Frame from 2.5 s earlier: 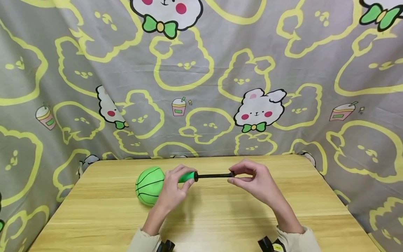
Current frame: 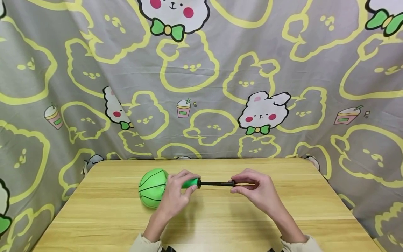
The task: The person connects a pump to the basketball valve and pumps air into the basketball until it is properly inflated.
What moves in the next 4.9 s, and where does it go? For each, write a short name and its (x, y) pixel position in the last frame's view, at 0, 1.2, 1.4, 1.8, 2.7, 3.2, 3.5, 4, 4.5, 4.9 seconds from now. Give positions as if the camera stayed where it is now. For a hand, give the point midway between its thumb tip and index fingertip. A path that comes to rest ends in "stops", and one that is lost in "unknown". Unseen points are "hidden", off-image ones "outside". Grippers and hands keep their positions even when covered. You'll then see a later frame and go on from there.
green and black hand pump: (197, 183) (204, 187) (203, 187) (198, 184) (201, 186) (205, 190) (204, 189) (198, 184) (197, 184) (201, 187)
left hand: (199, 184) (207, 189) (206, 188) (200, 185) (204, 187) (208, 191) (207, 189) (199, 184) (199, 185) (204, 187)
right hand: (233, 186) (216, 192) (220, 192) (233, 188) (225, 187) (213, 192) (215, 191) (232, 187) (233, 187) (224, 190)

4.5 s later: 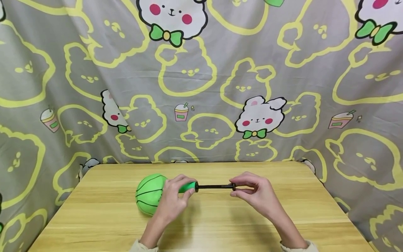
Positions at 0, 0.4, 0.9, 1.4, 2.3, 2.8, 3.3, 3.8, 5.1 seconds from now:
green and black hand pump: (195, 187) (199, 190) (202, 193) (201, 191) (197, 188) (199, 191) (203, 193) (201, 191) (196, 188)
left hand: (196, 188) (201, 191) (205, 195) (204, 193) (199, 189) (202, 191) (205, 194) (204, 192) (198, 189)
right hand: (231, 190) (222, 193) (210, 197) (217, 196) (233, 191) (222, 195) (211, 196) (215, 195) (227, 191)

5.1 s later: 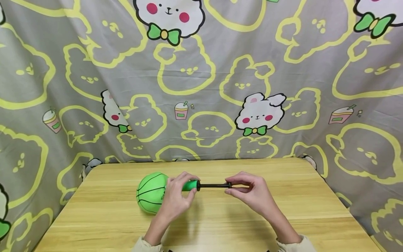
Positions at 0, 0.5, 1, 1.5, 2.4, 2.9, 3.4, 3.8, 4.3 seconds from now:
left hand: (198, 187) (202, 190) (204, 193) (199, 188) (198, 188) (202, 190) (204, 191) (198, 187) (196, 186)
right hand: (227, 188) (215, 190) (210, 193) (224, 188) (226, 188) (214, 191) (212, 192) (223, 189) (233, 186)

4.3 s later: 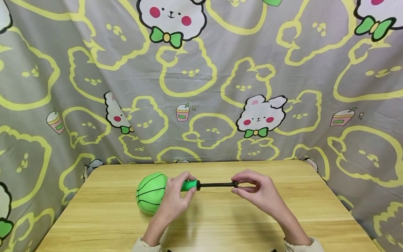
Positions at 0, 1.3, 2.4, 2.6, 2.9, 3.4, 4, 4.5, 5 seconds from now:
green and black hand pump: (196, 185) (204, 192) (197, 186) (197, 186) (198, 187) (202, 190) (204, 191) (198, 186) (198, 186)
left hand: (197, 187) (206, 194) (198, 188) (198, 188) (200, 189) (204, 192) (206, 193) (198, 188) (198, 188)
right hand: (234, 188) (211, 195) (233, 190) (232, 190) (227, 190) (216, 191) (216, 194) (230, 190) (234, 189)

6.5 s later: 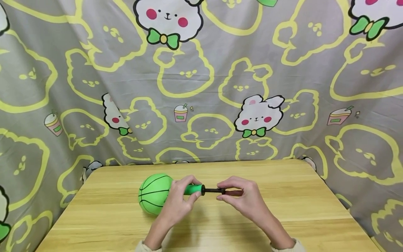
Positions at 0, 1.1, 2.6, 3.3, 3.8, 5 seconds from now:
right hand: (218, 194) (225, 191) (223, 193) (231, 189) (222, 192) (222, 194)

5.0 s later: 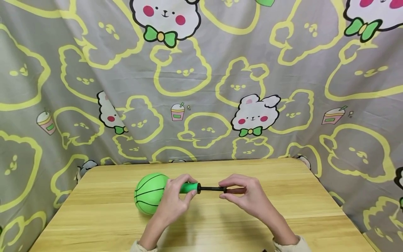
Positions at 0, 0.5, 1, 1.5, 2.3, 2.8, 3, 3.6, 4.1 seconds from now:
right hand: (220, 193) (230, 187) (228, 189) (217, 192) (213, 195) (225, 190) (230, 189) (233, 188) (219, 191)

